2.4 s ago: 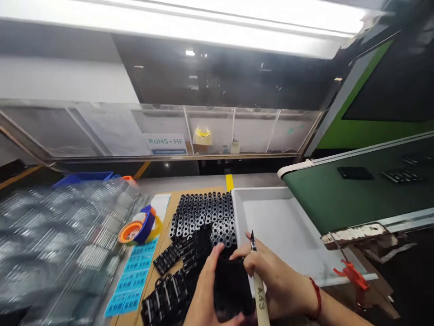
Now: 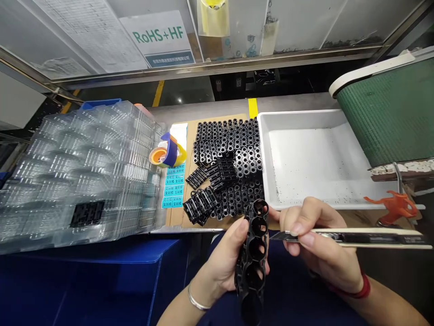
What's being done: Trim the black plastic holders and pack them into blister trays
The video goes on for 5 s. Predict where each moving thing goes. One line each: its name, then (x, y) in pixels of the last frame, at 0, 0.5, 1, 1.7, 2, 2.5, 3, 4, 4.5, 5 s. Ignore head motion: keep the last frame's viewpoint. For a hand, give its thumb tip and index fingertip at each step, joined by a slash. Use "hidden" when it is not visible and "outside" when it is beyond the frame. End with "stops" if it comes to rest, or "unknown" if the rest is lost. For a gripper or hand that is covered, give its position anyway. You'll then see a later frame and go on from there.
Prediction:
cream utility knife: (353, 238) (354, 246) (339, 211) (364, 282) (357, 284) (351, 240) (329, 281) outside outside (420, 161)
black plastic holder: (253, 261) (255, 260) (252, 256) (249, 250) (249, 253) (246, 241) (241, 234) hidden hidden (253, 193)
right hand: (298, 231)/(302, 238) (299, 233)/(301, 246) (297, 222)/(298, 226) (285, 249)/(294, 262) (284, 249)/(290, 260) (270, 232)/(278, 241) (273, 251)/(258, 248) outside/(431, 145) outside (366, 122)/(384, 127)

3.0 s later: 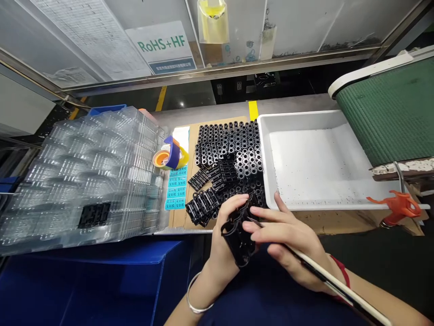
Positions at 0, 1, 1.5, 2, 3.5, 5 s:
cream utility knife: (325, 276) outside outside (413, 160) (373, 245) (405, 270)
black plastic holder: (241, 232) hidden hidden (254, 193) stops
black plastic holder: hidden outside outside (391, 75) (267, 249) (270, 256)
right hand: (272, 248)/(257, 245) outside/(430, 144) outside (361, 123)/(378, 127) (299, 228)/(297, 233) (326, 230)/(332, 236)

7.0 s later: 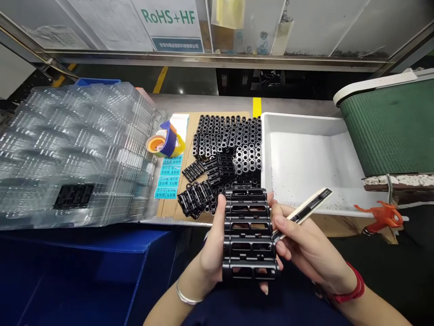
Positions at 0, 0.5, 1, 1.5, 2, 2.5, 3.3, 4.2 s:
cream utility knife: (303, 212) (303, 210) (303, 208) (318, 286) (328, 279) (333, 271) (335, 275) (302, 196)
black plastic holder: (248, 234) (249, 233) (246, 228) (229, 225) (229, 227) (229, 224) (233, 225) (243, 187)
left hand: (222, 192)/(285, 208) (224, 188)/(279, 199) (220, 186)/(276, 197) (195, 209)/(235, 178) (199, 211)/(246, 181) (201, 208)/(256, 185) (205, 212)/(253, 184) (242, 207)/(256, 189)
right hand: (273, 215)/(280, 235) (273, 213)/(282, 234) (276, 202)/(280, 225) (279, 260)/(273, 257) (282, 250)/(275, 251) (282, 241)/(278, 247) (280, 250)/(277, 253) (294, 182)/(294, 182)

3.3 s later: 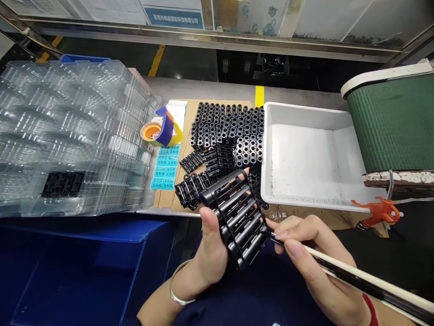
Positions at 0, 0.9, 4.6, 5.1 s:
cream utility knife: (346, 274) (302, 190) hidden hidden
black plastic holder: (235, 219) (241, 181) hidden (240, 190)
left hand: (206, 205)/(256, 176) (241, 199)/(256, 182) unknown
right hand: (284, 245)/(283, 249) (295, 176)/(294, 176) unknown

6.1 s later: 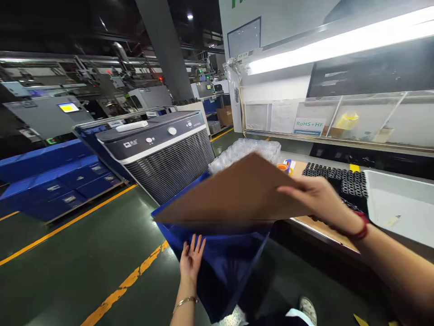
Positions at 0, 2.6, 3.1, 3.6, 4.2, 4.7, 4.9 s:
brown cardboard sheet: (234, 195) hidden (411, 161) (368, 178) (412, 189) (429, 206) (432, 207)

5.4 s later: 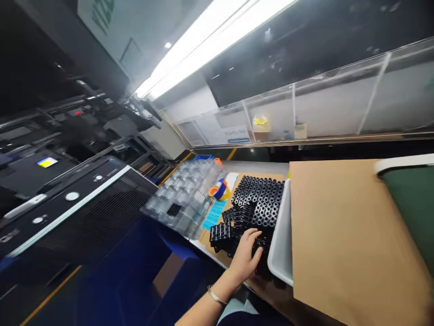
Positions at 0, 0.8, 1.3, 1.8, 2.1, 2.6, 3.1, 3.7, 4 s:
black plastic holder: (222, 235) hidden hidden (201, 256) (197, 270) (196, 275) (198, 279) (175, 224) (176, 206)
orange-handled screwdriver: outside outside outside outside (232, 316) (228, 307) (222, 309) (243, 303) hidden
left hand: (260, 248)/(262, 233) (219, 239)/(222, 221) unknown

